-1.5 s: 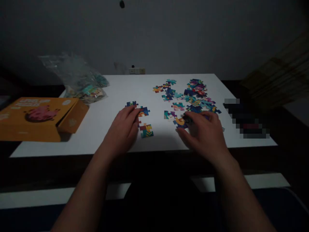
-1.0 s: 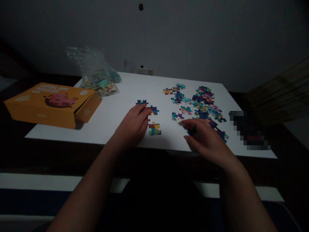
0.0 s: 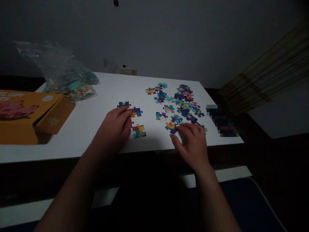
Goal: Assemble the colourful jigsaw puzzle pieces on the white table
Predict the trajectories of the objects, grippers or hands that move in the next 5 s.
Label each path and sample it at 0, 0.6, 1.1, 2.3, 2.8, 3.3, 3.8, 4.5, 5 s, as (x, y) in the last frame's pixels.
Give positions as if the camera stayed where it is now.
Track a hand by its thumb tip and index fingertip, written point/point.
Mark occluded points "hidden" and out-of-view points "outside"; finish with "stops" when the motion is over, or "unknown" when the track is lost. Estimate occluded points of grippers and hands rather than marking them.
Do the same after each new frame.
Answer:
dark blue corner puzzle piece: (202, 129) (202, 129) (202, 129) (190, 117) (191, 120) (190, 121) (190, 121) (187, 122) (184, 125)
left hand: (130, 121)/(134, 112) (134, 127)/(133, 113) (134, 128)/(133, 113) unknown
right hand: (173, 135)/(175, 129) (174, 134)/(174, 128) (175, 135)/(174, 128) (189, 119)/(191, 108) (189, 123)/(189, 116) (188, 123)/(187, 119) (188, 124)/(187, 119) (187, 125)/(186, 118) (186, 128)/(185, 125)

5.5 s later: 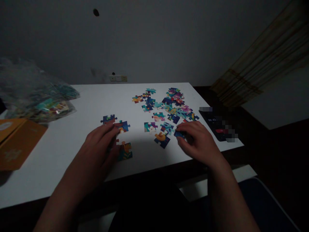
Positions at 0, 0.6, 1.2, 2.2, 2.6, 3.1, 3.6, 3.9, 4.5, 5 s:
multicoloured puzzle piece with yellow back: hidden hidden hidden (168, 99) (186, 91) (189, 97) hidden hidden hidden hidden
navy and red puzzle piece: hidden hidden hidden hidden hidden hidden (180, 101) (190, 93) (189, 96) (190, 98)
right hand: (179, 137)/(175, 133) (177, 120)/(176, 116) (174, 107)/(173, 103) (165, 102)/(169, 104) (183, 91)/(183, 93) (181, 100)/(183, 100) (175, 109)/(174, 101) (186, 89)/(186, 90) (184, 91)/(185, 91) (176, 101)/(173, 97)

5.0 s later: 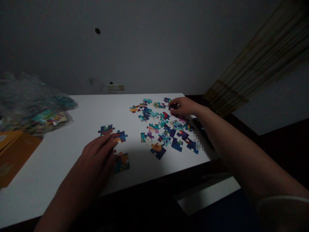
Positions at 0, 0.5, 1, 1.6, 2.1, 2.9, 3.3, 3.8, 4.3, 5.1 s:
orange and yellow puzzle piece: (134, 109) (134, 109) (134, 109) (134, 109) (134, 109) (134, 109) (134, 109) (120, 118) (113, 121) (108, 148)
pink and purple puzzle piece: (174, 106) (182, 101) hidden hidden hidden hidden (181, 104) stops
purple and green puzzle piece: (167, 101) (167, 101) (167, 99) (162, 89) (155, 99) stops
left hand: (113, 155)/(119, 141) (113, 155)/(119, 141) (113, 157)/(120, 140) (111, 157)/(118, 141) (111, 157)/(118, 140) (113, 155)/(122, 141) (107, 147)/(113, 138) (107, 146)/(113, 138) (109, 128)/(113, 114) (112, 133)/(118, 130)
right hand: (171, 111)/(168, 107) (178, 101)/(179, 100) (168, 100)/(169, 99) (161, 89)/(161, 87) (164, 95)/(162, 95) (165, 104)/(163, 105) (140, 110)/(137, 103) (123, 114)/(124, 110) (119, 113)/(130, 110) (119, 144)/(120, 142)

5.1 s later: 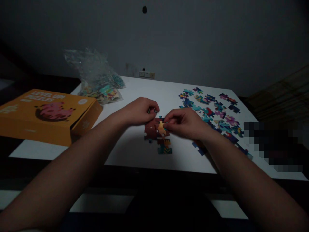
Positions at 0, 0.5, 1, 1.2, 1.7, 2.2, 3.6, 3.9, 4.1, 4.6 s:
left hand: (154, 115)/(158, 115) (153, 121)/(158, 117) (161, 138)/(158, 131) (164, 142)/(157, 135) (160, 132)/(161, 125) (159, 128)/(162, 123) (175, 139)/(174, 117) (171, 137)/(173, 117) (169, 133)/(173, 119) (157, 114)/(165, 109)
right hand: (164, 128)/(164, 126) (165, 130)/(164, 130) (165, 130)/(165, 127) (165, 130)/(165, 127) (164, 131)/(164, 126) (162, 132)/(163, 125) (238, 81)/(218, 94) (212, 74)/(210, 80) (201, 91)/(197, 91) (182, 97)/(178, 96)

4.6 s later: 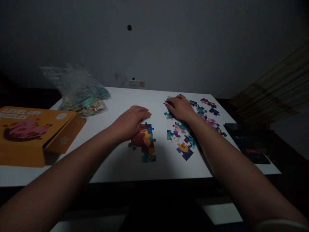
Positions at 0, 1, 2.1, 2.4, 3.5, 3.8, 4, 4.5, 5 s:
blue puzzle piece with yellow pattern: hidden hidden (175, 109) (176, 106) (158, 123) (153, 125) (157, 117) hidden hidden
left hand: (143, 123)/(151, 117) (140, 119)/(147, 115) (140, 119)/(146, 115) (141, 119)/(147, 116) (152, 124)/(152, 125) (152, 118)/(150, 120) (150, 114)/(150, 117) (150, 119)/(148, 123) (150, 121)/(147, 126)
right hand: (167, 105)/(164, 104) (170, 111)/(167, 107) (170, 113)/(168, 111) (169, 110)/(168, 104) (156, 117)/(157, 117) (156, 124)/(158, 122) (160, 115)/(158, 110) (191, 106)/(188, 106) (182, 115)/(178, 105)

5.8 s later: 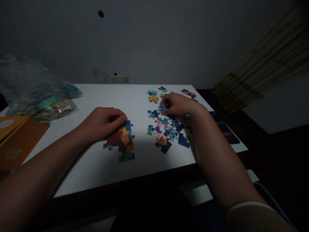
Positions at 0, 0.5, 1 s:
right hand: (163, 113)/(163, 107) (167, 98)/(166, 95) (152, 104)/(150, 105)

